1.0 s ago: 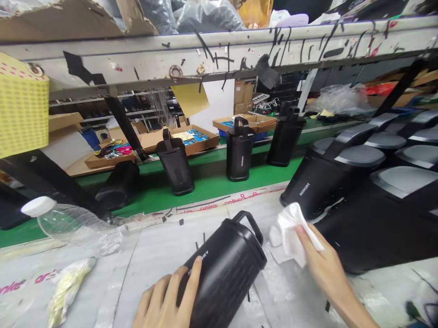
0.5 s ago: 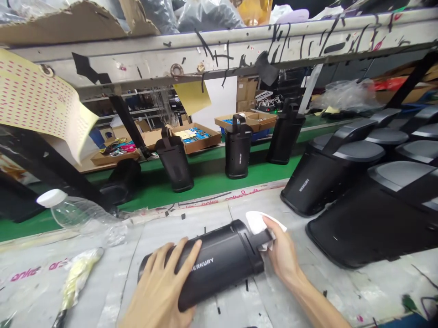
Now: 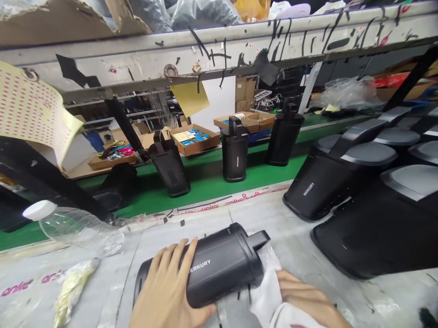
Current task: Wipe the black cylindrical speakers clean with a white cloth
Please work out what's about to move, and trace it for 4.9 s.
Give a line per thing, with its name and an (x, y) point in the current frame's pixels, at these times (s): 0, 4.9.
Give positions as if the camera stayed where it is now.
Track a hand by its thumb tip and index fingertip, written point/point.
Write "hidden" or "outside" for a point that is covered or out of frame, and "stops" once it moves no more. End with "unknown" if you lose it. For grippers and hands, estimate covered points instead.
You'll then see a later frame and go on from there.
black cylindrical speaker with handle: (204, 268) (218, 255)
left hand: (202, 298)/(196, 238) (144, 242)/(158, 238)

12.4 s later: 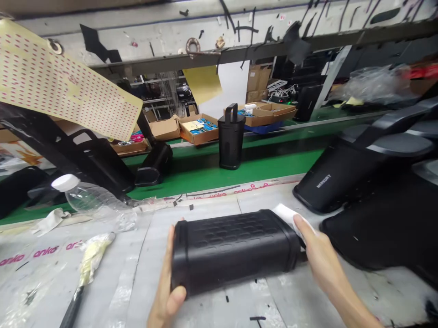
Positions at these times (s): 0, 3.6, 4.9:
white cloth: (289, 217) (212, 239) (288, 220)
black cylindrical speaker with handle: (234, 251) (231, 237) (227, 238)
left hand: (179, 283)/(169, 229) (167, 247)/(170, 226) (166, 249)/(171, 229)
right hand: (297, 212)/(284, 219) (201, 265)/(184, 246) (283, 199)/(281, 209)

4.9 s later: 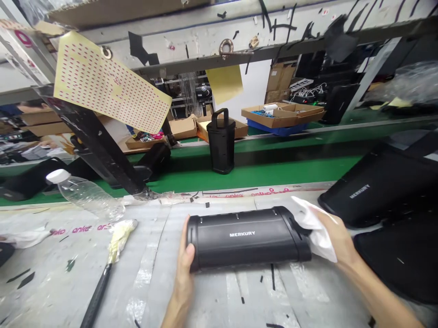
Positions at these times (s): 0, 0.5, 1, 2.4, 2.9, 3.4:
white cloth: (316, 229) (277, 226) (285, 221) hidden hidden (339, 213)
black cylindrical speaker with handle: (246, 239) (244, 239) (245, 241) (301, 279) (272, 256) (256, 243)
left hand: (187, 241)/(189, 223) (189, 244)/(190, 223) (193, 244)/(190, 221) (224, 284)/(219, 226) unknown
right hand: (311, 206)/(307, 216) (250, 236)/(242, 215) (265, 232)/(259, 211) unknown

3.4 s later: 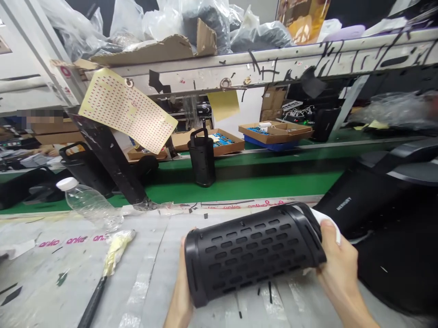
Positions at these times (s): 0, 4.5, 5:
white cloth: (327, 224) (259, 231) (277, 237)
black cylindrical speaker with handle: (253, 252) (211, 231) (227, 226)
left hand: (187, 237)/(201, 232) (220, 247)/(192, 210) (228, 242)/(189, 201)
right hand: (322, 221)/(313, 225) (263, 238)/(237, 215) (283, 231)/(260, 223)

